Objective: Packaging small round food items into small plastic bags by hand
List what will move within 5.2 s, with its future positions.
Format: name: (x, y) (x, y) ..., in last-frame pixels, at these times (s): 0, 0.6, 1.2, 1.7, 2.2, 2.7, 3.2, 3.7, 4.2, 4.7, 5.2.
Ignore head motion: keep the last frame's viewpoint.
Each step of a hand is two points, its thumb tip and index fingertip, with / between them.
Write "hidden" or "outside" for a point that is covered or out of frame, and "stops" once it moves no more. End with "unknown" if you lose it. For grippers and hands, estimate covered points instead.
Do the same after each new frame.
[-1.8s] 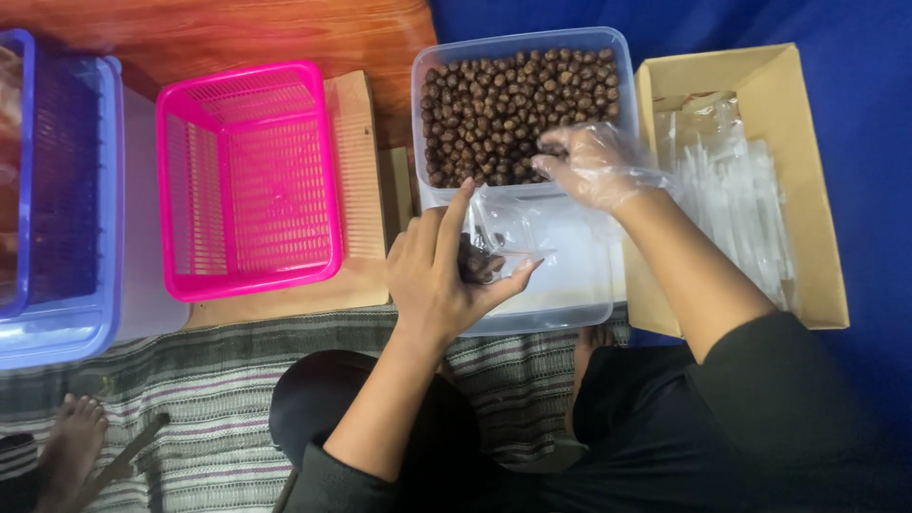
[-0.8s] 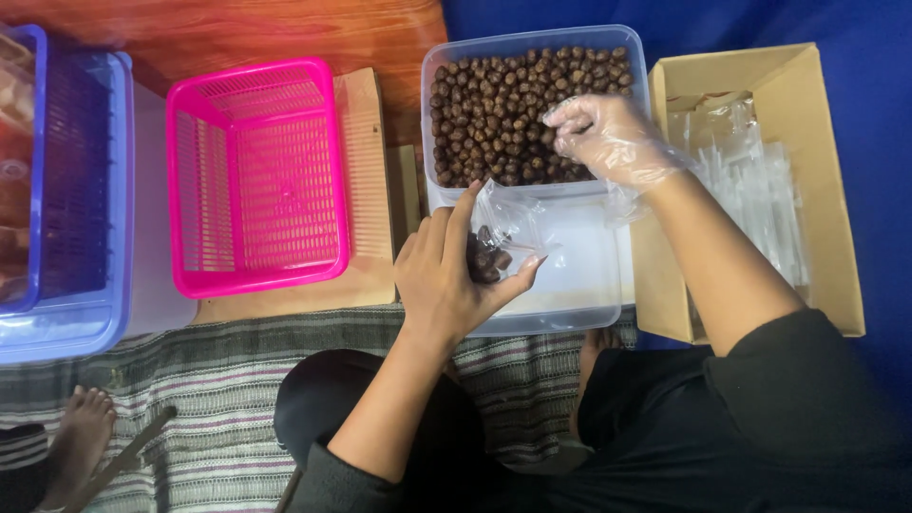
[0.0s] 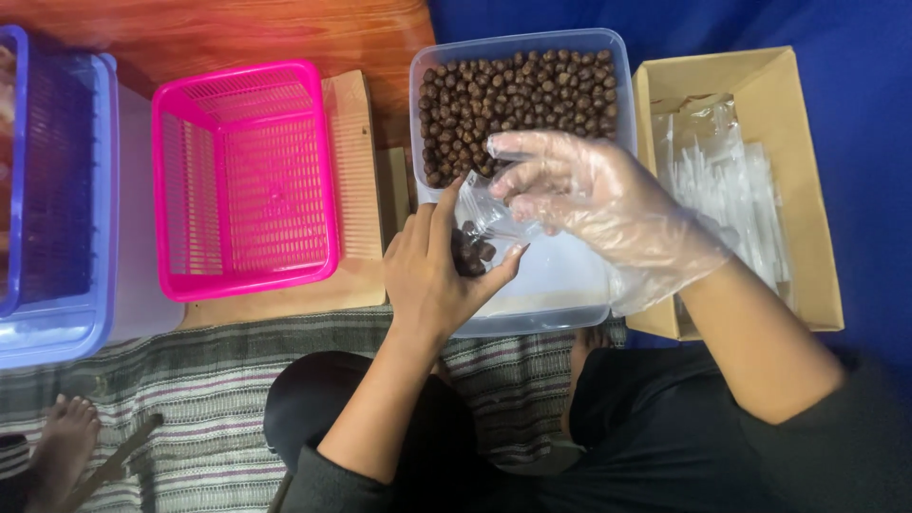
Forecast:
left hand: (522, 242)/(457, 182) (526, 246)/(464, 190) (521, 248)/(463, 192) (528, 256)/(468, 198) (533, 258)/(471, 196) (530, 248)/(471, 184) (510, 230)/(452, 175) (524, 242)/(456, 184) (523, 253)/(455, 189) (525, 257)/(451, 183) (531, 280)/(484, 201)
right hand: (514, 213)/(491, 143) (508, 211)/(486, 156) (519, 219)/(464, 160) (503, 240)/(463, 169) (508, 238)/(463, 170) (569, 169)/(499, 155) (492, 212)/(485, 187) (529, 234)/(470, 235) (506, 251)/(492, 261) (504, 254)/(485, 249) (520, 238)/(515, 249)

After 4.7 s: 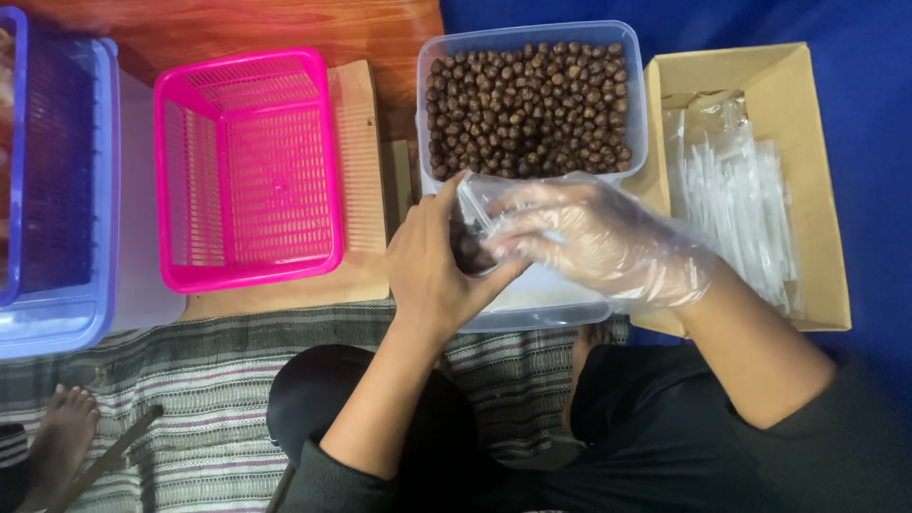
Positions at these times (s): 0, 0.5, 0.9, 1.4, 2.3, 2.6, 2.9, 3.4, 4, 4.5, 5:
small clear zip bag of brown balls: (477, 231) (489, 232) (466, 201) (460, 198) (460, 201) (460, 201) (463, 204) (463, 204) (465, 204) (477, 212) (495, 235)
left hand: (532, 252)/(459, 176) (537, 275)/(491, 195) (510, 228)/(443, 196) (505, 220)/(446, 197) (504, 228)/(446, 197) (500, 228)/(440, 195) (501, 229)/(441, 195) (500, 230)/(439, 196) (502, 230)/(443, 198) (519, 242)/(459, 209) (537, 266)/(485, 223)
right hand: (511, 249)/(492, 243) (528, 232)/(523, 243) (581, 104)/(548, 116) (518, 159)/(523, 137) (493, 181)/(483, 183) (501, 167)/(493, 168) (513, 172)/(507, 164) (526, 174)/(521, 169) (517, 172)/(503, 170) (545, 127)/(532, 85) (526, 204)/(506, 172)

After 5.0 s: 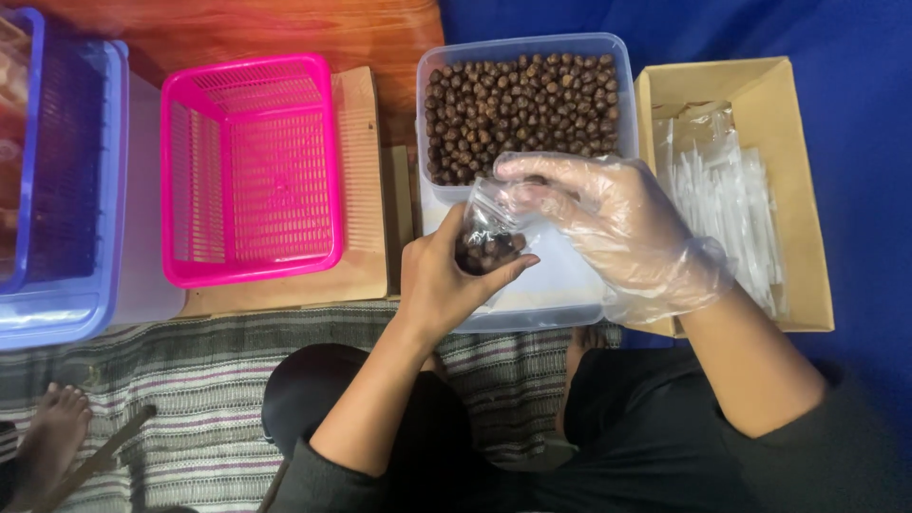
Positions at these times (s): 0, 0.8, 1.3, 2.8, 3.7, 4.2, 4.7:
small clear zip bag of brown balls: (492, 232) (503, 247) (503, 247) (506, 246) (504, 243) (506, 243) (498, 233)
left hand: (531, 262)/(481, 221) (541, 274)/(495, 238) (543, 279)/(509, 240) (533, 276)/(499, 232) (528, 271)/(492, 225) (530, 272)/(492, 218) (531, 250)/(479, 241)
right hand: (521, 199)/(502, 170) (519, 223)/(507, 203) (545, 233)/(495, 212) (523, 276)/(498, 182) (531, 294)/(497, 176) (522, 270)/(505, 174) (631, 127)/(556, 89)

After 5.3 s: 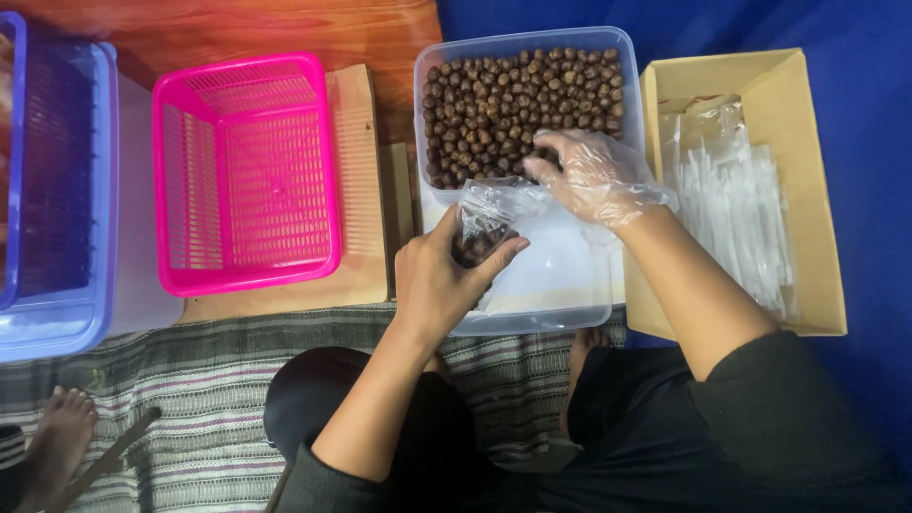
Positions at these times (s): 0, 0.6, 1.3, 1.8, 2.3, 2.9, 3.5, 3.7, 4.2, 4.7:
small clear zip bag of brown balls: (489, 225) (490, 226) (501, 247) (500, 249) (502, 253) (504, 252) (513, 270) (510, 271) (515, 276) (503, 269)
left hand: (522, 244)/(467, 245) (525, 244)/(467, 245) (538, 270)/(496, 231) (537, 272)/(490, 241) (539, 275)/(490, 244) (538, 275)/(496, 238) (549, 303)/(518, 244) (548, 301)/(515, 244) (539, 304)/(521, 252) (538, 294)/(510, 248)
right hand: (530, 160)/(536, 144) (544, 151)/(534, 134) (537, 205)/(520, 169) (532, 220)/(518, 177) (537, 240)/(521, 171) (552, 224)/(539, 157) (519, 264)/(488, 225) (542, 274)/(499, 225) (546, 274)/(520, 228) (532, 263)/(499, 224)

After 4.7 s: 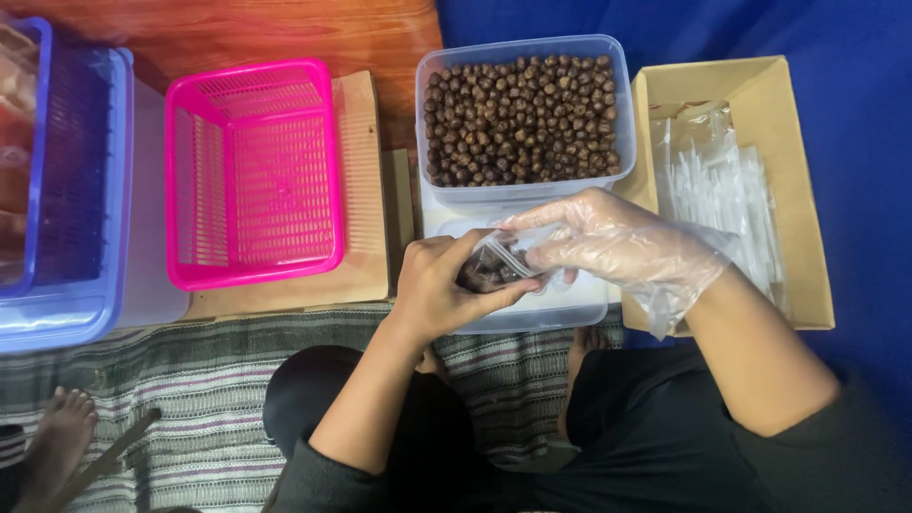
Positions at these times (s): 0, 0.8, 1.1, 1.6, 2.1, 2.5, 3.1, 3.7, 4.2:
small clear zip bag of brown balls: (497, 264) (492, 247) (499, 252) (500, 249) (497, 245) (497, 243) (495, 242) stops
left hand: (531, 288)/(504, 243) (524, 274)/(488, 257) (532, 289)/(498, 263) (529, 277)/(499, 249) (530, 272)/(496, 251) (533, 268)/(499, 249) (526, 266)/(500, 243) (531, 262)/(497, 242) (527, 247)/(478, 255)
right hand: (526, 258)/(494, 221) (514, 218)/(499, 205) (508, 236)/(493, 209) (552, 145)/(558, 139) (531, 168)/(536, 147) (541, 175)/(533, 161) (528, 176)/(520, 170) (544, 159)/(532, 139) (536, 193)/(514, 164)

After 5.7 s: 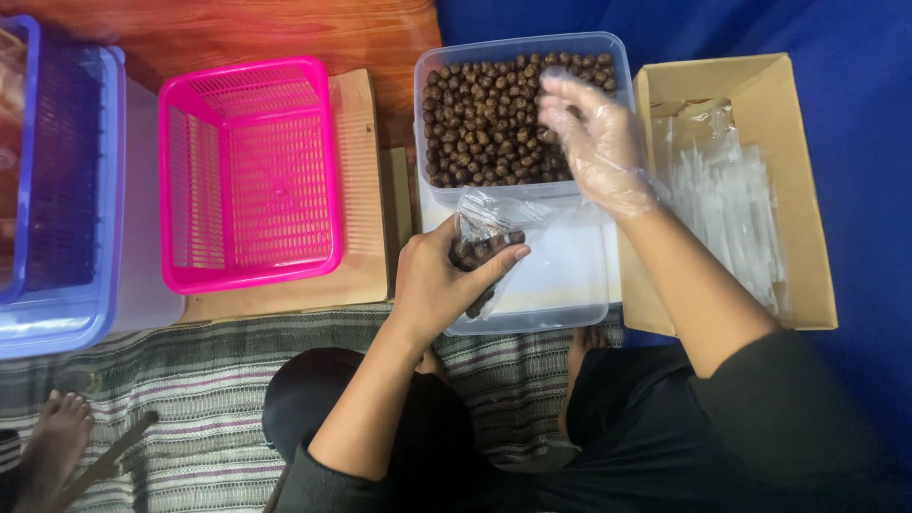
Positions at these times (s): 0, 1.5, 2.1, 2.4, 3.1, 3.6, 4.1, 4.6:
small clear zip bag of brown balls: (489, 242) (490, 241) (491, 247) (467, 233) (412, 219) (418, 214) (457, 239) (484, 252)
left hand: (521, 253)/(485, 245) (522, 256)/(480, 251) (524, 259)/(480, 252) (499, 234)/(477, 213) (448, 211)/(413, 210) (456, 215)/(421, 211) (494, 251)/(469, 222) (520, 268)/(481, 253)
right hand: (545, 112)/(544, 81) (537, 210)/(497, 171) (517, 211)/(498, 158) (574, 135)/(570, 121) (477, 290)/(478, 281) (475, 283)/(481, 282) (518, 174)/(511, 146) (511, 225)/(495, 195)

